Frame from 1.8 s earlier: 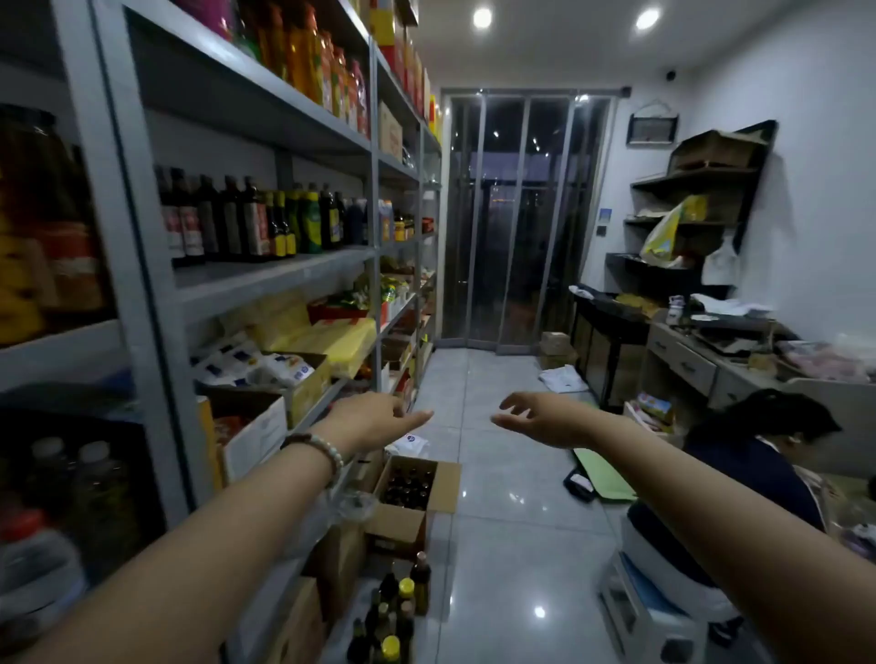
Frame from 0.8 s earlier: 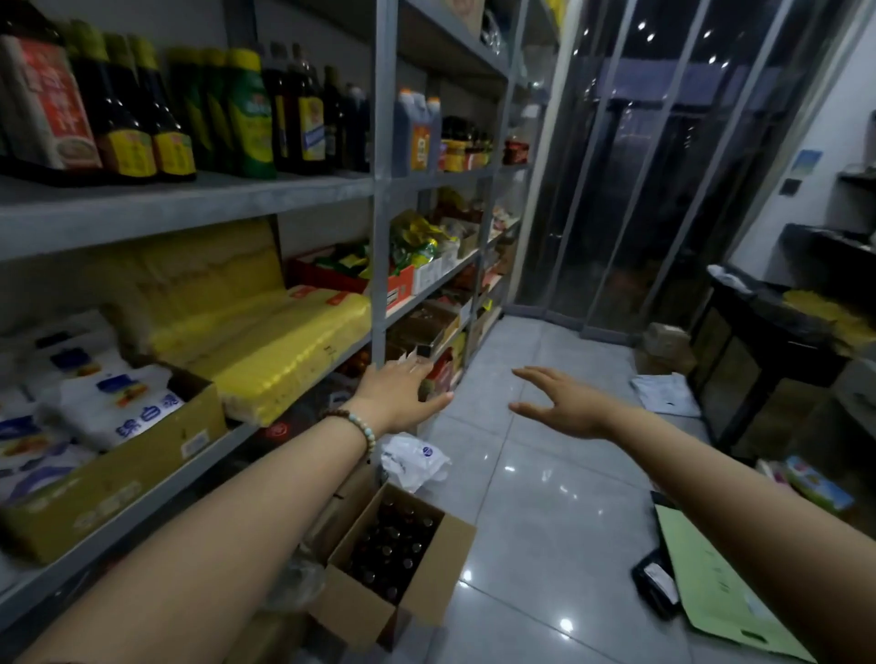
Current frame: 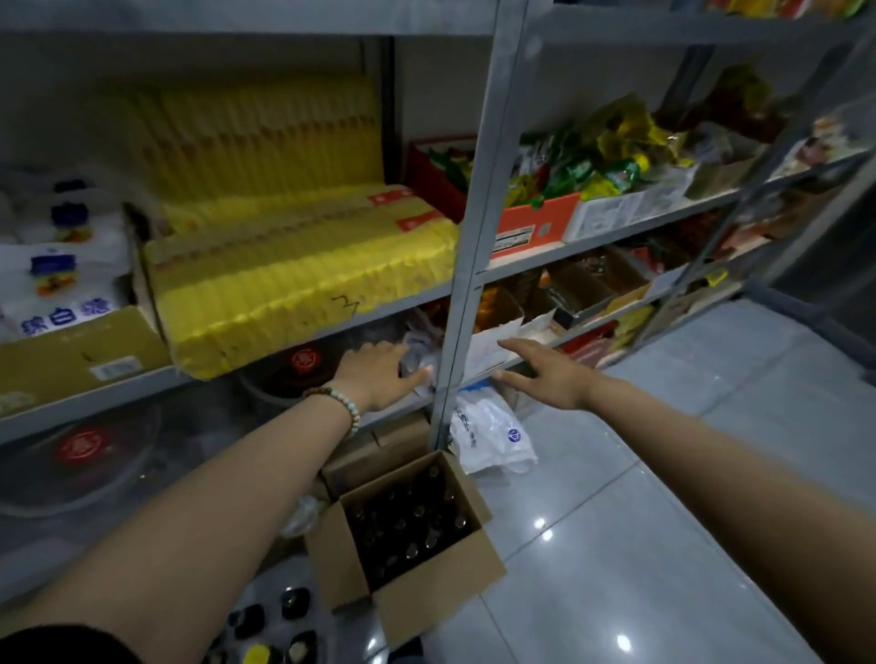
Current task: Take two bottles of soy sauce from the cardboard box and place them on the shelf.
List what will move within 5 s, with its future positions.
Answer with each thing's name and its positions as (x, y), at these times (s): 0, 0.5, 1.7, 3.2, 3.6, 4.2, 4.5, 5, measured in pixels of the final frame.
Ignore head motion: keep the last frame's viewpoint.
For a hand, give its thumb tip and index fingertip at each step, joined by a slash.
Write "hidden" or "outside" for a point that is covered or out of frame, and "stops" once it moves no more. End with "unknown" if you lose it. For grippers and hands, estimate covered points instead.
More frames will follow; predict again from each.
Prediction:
soy sauce bottle with red and white label: hidden (435, 433) (411, 484) (430, 416) (479, 262) hidden hidden hidden
soy sauce bottle with red and white label: hidden (456, 425) (434, 473) (462, 398) (550, 244) hidden hidden hidden
left hand: (432, 370)/(407, 344) (427, 344)/(398, 334) (417, 479)/(403, 478) (415, 388)/(404, 403) (400, 176)/(373, 221) unknown
right hand: (494, 372)/(499, 337) (468, 346)/(459, 327) (423, 474)/(424, 468) (452, 380)/(458, 381) (481, 161)/(475, 192) unknown

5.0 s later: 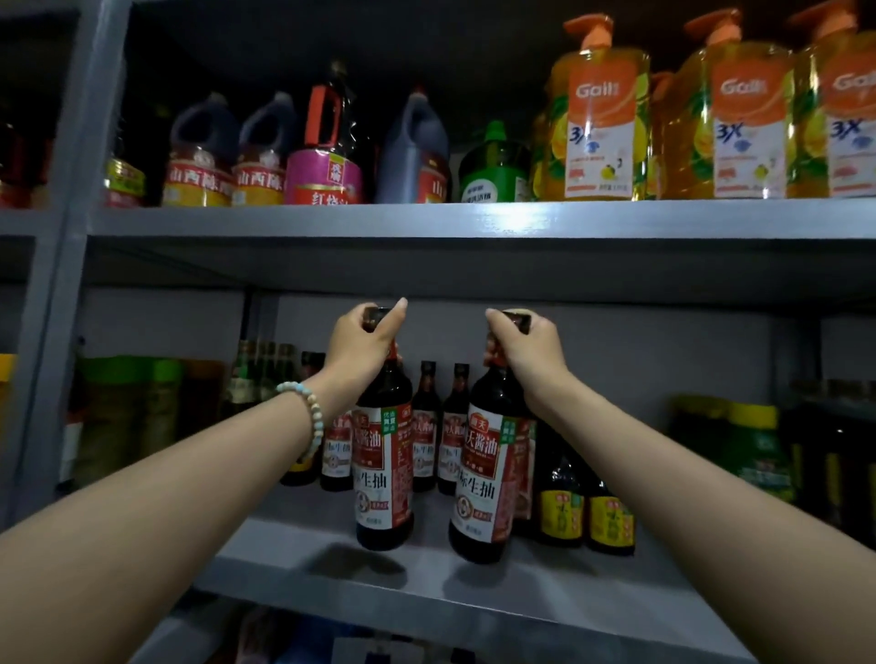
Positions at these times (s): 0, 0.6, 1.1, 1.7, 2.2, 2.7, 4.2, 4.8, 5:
soy sauce bottle with red and white label: (382, 445) (368, 461) (373, 467) (365, 466) (367, 462) (375, 455) (405, 433) stops
soy sauce bottle with red and white label: (491, 452) (451, 475) (452, 480) (442, 479) (449, 472) (438, 464) (441, 438) stops
left hand: (406, 296)/(392, 327) (404, 336)/(399, 366) (411, 345)/(390, 352) (407, 386)/(394, 377) (405, 498)/(393, 441) (398, 499)/(383, 448) (419, 466)/(416, 434) (419, 467)/(414, 432) (409, 449)/(400, 424)
right hand: (488, 311)/(491, 327) (447, 343)/(456, 369) (442, 354)/(448, 371) (429, 420)/(459, 392) (452, 476)/(479, 429) (429, 502)/(454, 457) (437, 465)/(448, 440) (437, 468)/(459, 448) (437, 456)/(456, 442)

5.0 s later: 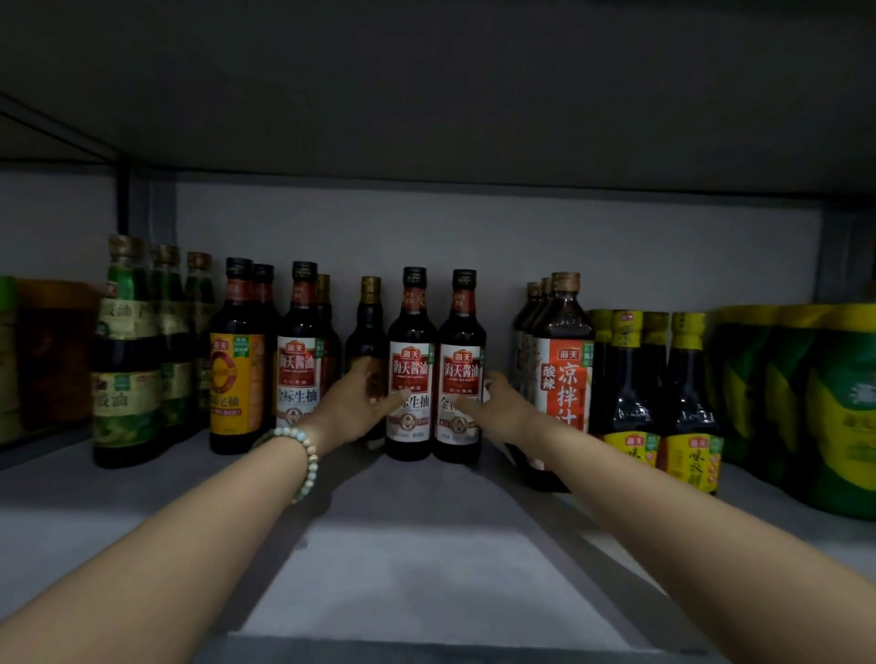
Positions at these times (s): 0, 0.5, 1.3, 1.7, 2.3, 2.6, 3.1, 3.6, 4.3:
left hand: (412, 392)/(392, 359) (531, 449)/(477, 379) outside outside outside outside outside outside outside
right hand: (452, 399)/(471, 379) (675, 431)/(676, 387) outside outside outside outside outside outside outside

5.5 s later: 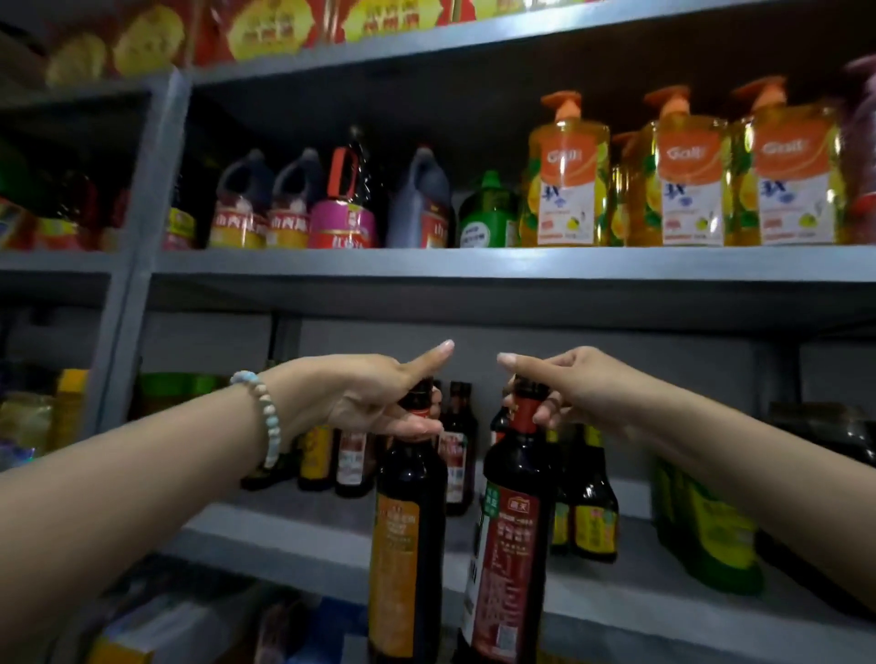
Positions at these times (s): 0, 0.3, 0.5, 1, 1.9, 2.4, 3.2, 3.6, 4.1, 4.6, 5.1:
soy sauce bottle with yellow label: (408, 541) (364, 448) (357, 442) (357, 459) (364, 464) (359, 466) (349, 465) (336, 463) (274, 454) (251, 443) (273, 439)
soy sauce bottle with red and white label: (508, 541) (440, 452) (427, 453) (421, 463) (401, 463) (396, 474) (406, 478) (403, 475) (348, 466) (278, 447) (292, 441)
left hand: (456, 344)/(449, 401) (413, 313)/(409, 358) (405, 327)/(397, 368) (400, 354)/(384, 379) (407, 367)/(401, 400) (397, 425)/(389, 409) (373, 502)/(361, 466) (359, 498)/(337, 465) (297, 491)/(283, 453) (279, 479)/(287, 450) (300, 469)/(299, 442)
right hand: (496, 354)/(501, 390) (444, 323)/(456, 349) (426, 342)/(447, 359) (420, 358)/(447, 377) (412, 372)/(423, 387) (405, 427)/(430, 418) (391, 498)/(432, 484) (389, 504)/(427, 488) (340, 502)/(371, 481) (303, 486)/(321, 468) (310, 472)/(338, 448)

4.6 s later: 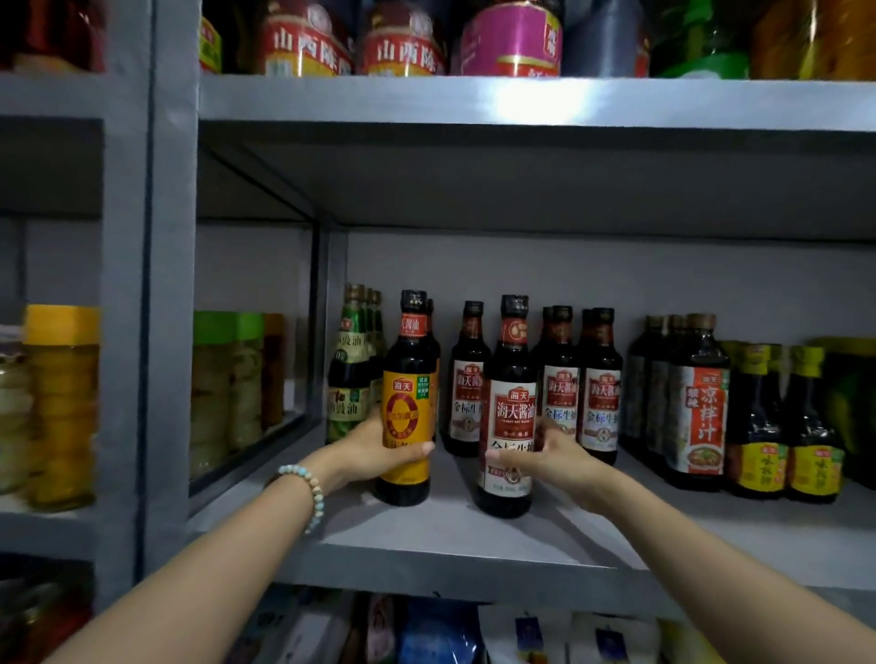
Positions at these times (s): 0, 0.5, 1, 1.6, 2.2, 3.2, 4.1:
soy sauce bottle with yellow label: (407, 405) (419, 395) (419, 389) (419, 389) (422, 390) (628, 446) hidden
soy sauce bottle with red and white label: (509, 413) (478, 398) (469, 393) (465, 392) (470, 393) (665, 446) hidden
left hand: (438, 450)/(410, 407) (440, 432)/(414, 394) (435, 418)/(417, 386) (435, 419)/(415, 385) (432, 420)/(395, 383) outside/(823, 495) outside
right hand: (489, 459)/(499, 430) (464, 435)/(481, 399) (455, 432)/(475, 404) (457, 431)/(473, 404) (463, 438)/(480, 409) outside outside

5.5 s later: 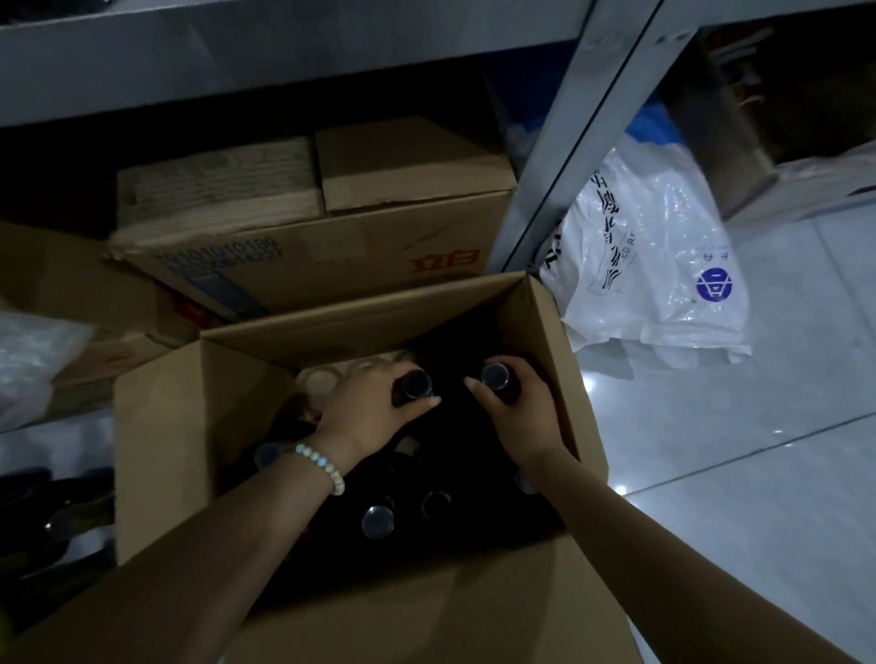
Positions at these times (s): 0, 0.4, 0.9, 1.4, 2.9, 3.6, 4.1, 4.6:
soy sauce bottle with red and white label: (413, 393) (403, 363) (395, 356) hidden hidden hidden hidden hidden
soy sauce bottle with red and white label: (495, 385) (481, 359) (498, 373) hidden hidden hidden hidden hidden
left hand: (440, 395)/(430, 375) (437, 365)/(425, 369) (425, 317)/(414, 338) unknown
right hand: (468, 381)/(480, 366) (450, 342)/(458, 351) (471, 318)/(507, 358) unknown

